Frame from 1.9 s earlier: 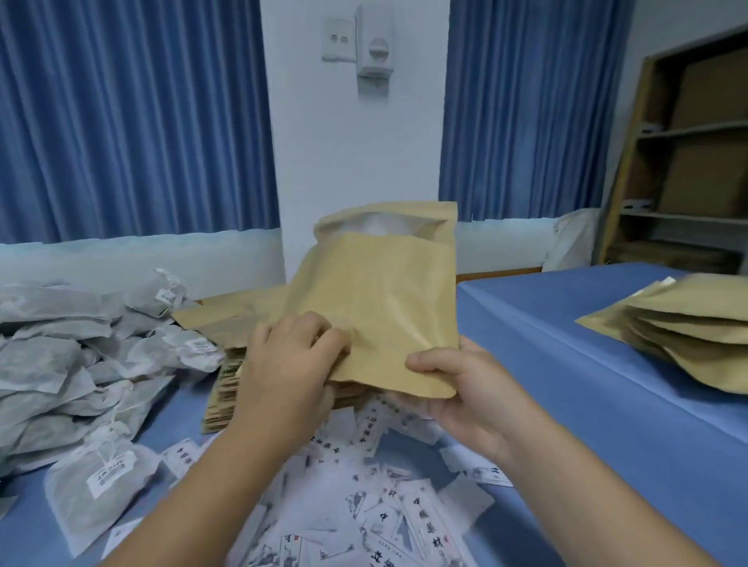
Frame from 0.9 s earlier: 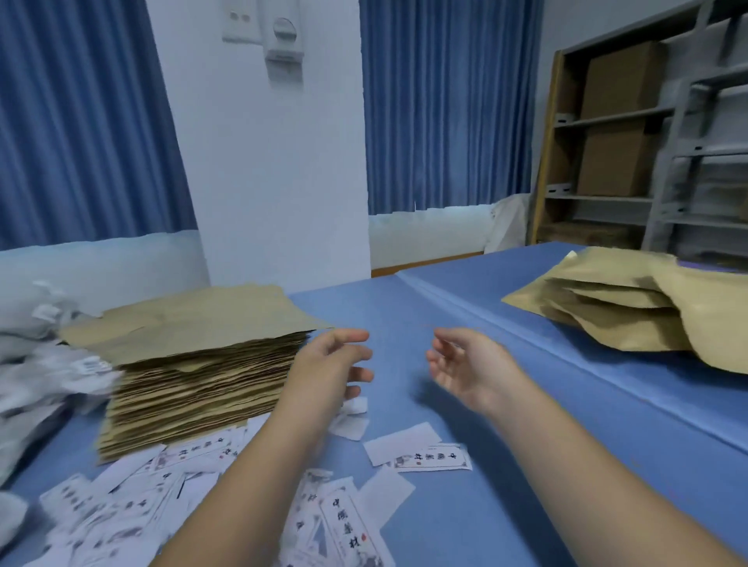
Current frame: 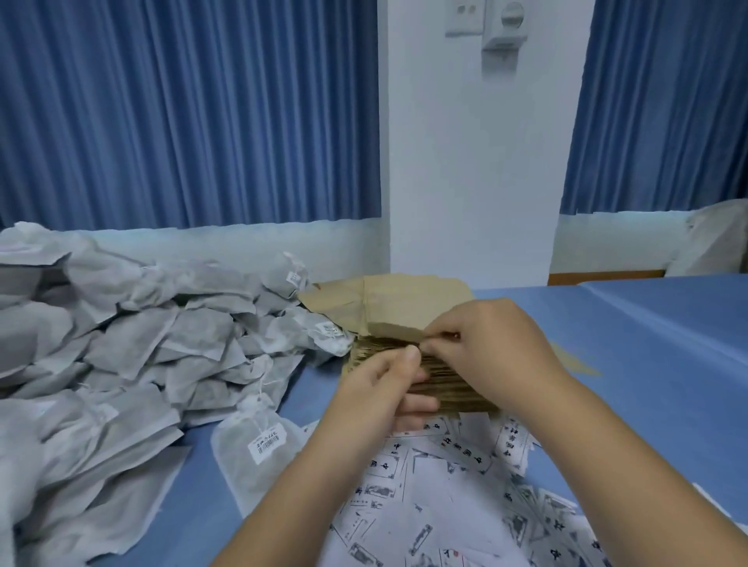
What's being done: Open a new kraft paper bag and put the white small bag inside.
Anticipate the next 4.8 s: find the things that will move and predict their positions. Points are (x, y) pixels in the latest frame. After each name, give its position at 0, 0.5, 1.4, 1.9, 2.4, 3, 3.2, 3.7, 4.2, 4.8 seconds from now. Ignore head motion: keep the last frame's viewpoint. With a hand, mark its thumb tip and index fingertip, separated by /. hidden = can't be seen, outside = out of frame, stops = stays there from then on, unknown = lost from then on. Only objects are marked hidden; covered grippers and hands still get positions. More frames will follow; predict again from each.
kraft paper bag: (418, 309) (405, 314) (391, 320) (381, 316) (372, 311) (365, 312) (364, 313) (364, 313) (402, 286) (367, 290)
small white sachet: (257, 452) (257, 452) (257, 452) (257, 452) (234, 428) (245, 346) (230, 360) (233, 372) (362, 322) (397, 335)
left hand: (418, 350)/(427, 359) (396, 341)/(392, 343) (406, 369)/(434, 354) (379, 351)/(371, 333) (332, 373)/(337, 420) (247, 366)/(231, 342) (209, 384)/(215, 354) (211, 392)/(234, 356) (362, 361)/(339, 269) (397, 340)/(368, 346)
right hand: (420, 334)/(418, 336) (402, 371)/(395, 349) (415, 343)/(422, 361) (416, 317)/(413, 329) (408, 294)/(387, 297) (396, 305)/(373, 308) (390, 306)/(366, 303) (393, 307)/(366, 306) (388, 307)/(372, 311) (400, 292)/(379, 287)

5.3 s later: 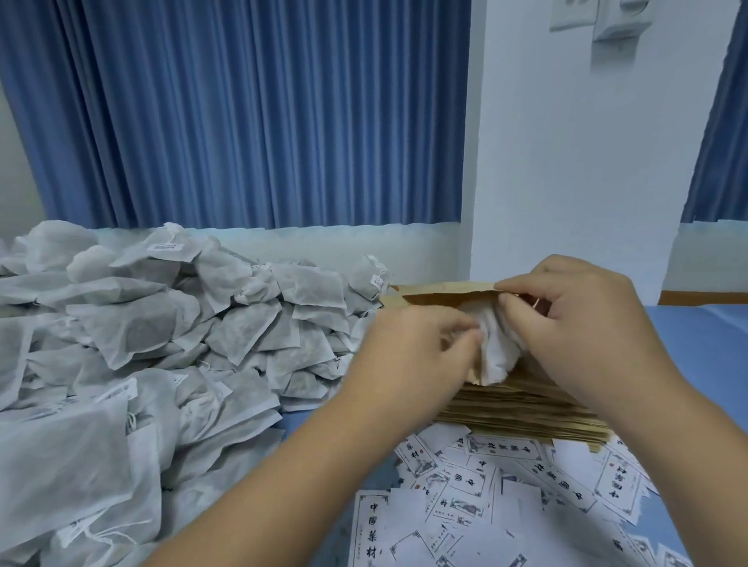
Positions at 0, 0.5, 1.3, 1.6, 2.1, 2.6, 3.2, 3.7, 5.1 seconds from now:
kraft paper bag: (450, 302) (449, 316) (454, 319) (476, 314) (483, 304) (447, 305) (443, 318) (439, 321) (471, 313)
small white sachet: (310, 286) (323, 291) (370, 300) (390, 304) (494, 362) (479, 349) (464, 335) (464, 335) hidden
small white sachet: hidden hidden hidden hidden (245, 338) (245, 338) (234, 324) (313, 344) (527, 350)
left hand: (483, 331)/(483, 334) (313, 319)/(311, 292) (344, 323)/(334, 304) (359, 330)/(343, 326) (453, 382)/(433, 384) (473, 353)/(479, 357) (260, 339)/(241, 326) (295, 352)/(273, 351) (515, 384)/(511, 384)
right hand: (504, 293)/(487, 290) (501, 298)/(482, 299) (506, 297)/(484, 297) (526, 294)/(498, 290) (515, 296)/(491, 292) (500, 291)/(474, 293) (494, 298)/(479, 306) (496, 296)/(473, 291) (520, 280)/(500, 286)

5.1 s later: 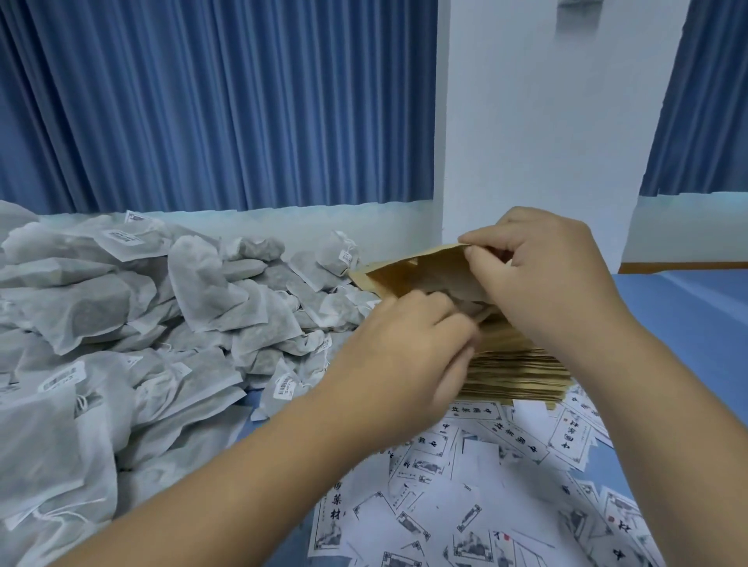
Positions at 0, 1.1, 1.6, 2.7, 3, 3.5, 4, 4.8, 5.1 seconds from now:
kraft paper bag: (427, 278) (440, 280) (434, 271) (480, 285) (459, 292) (471, 294) stops
small white sachet: (467, 306) (478, 319) hidden hidden hidden hidden hidden hidden hidden
left hand: (467, 345)/(465, 346) (431, 334)/(438, 335) (493, 365)/(455, 341) (414, 328)/(424, 335) (406, 329)/(417, 337) (438, 387)/(447, 343) (396, 323)/(385, 335) (378, 325)/(373, 324) (372, 346)/(375, 343)
right hand: (473, 243)/(454, 251) (475, 251)/(452, 246) (463, 260)/(441, 260) (483, 366)/(471, 345) (512, 355)/(500, 319) (533, 341)/(525, 342) (566, 338)/(553, 331) (587, 323)/(576, 324) (559, 332)/(552, 321)

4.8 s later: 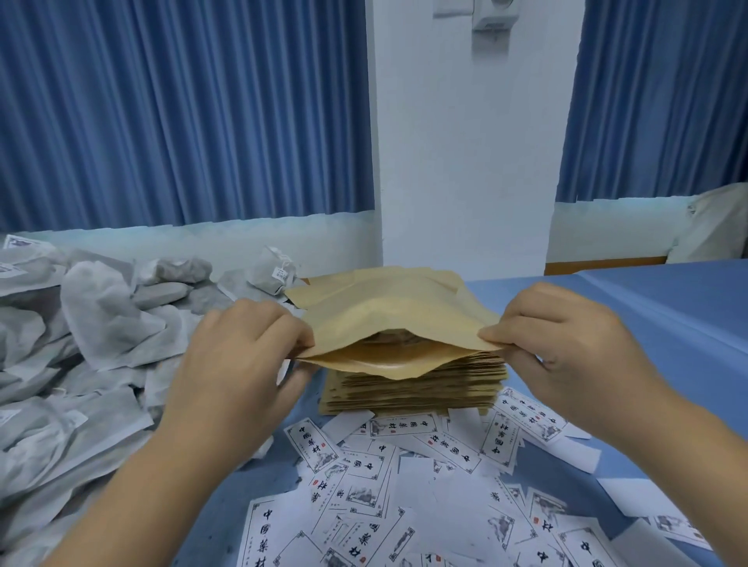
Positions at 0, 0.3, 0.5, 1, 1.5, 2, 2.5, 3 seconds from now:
kraft paper bag: (395, 318) (392, 317) (396, 320) (398, 319) (400, 317) (405, 322) (637, 304) outside
left hand: (296, 351)/(294, 349) (294, 373)/(295, 370) (325, 387)/(331, 375) (377, 393)/(379, 390) (417, 375)/(407, 369) (393, 374)/(397, 379) (473, 334)/(456, 321) outside
right hand: (501, 332)/(491, 333) (476, 343)/(469, 333) (489, 346)/(473, 347) (474, 363)/(460, 371) (464, 344)/(465, 359) (455, 365)/(434, 361) (694, 380)/(675, 338) outside

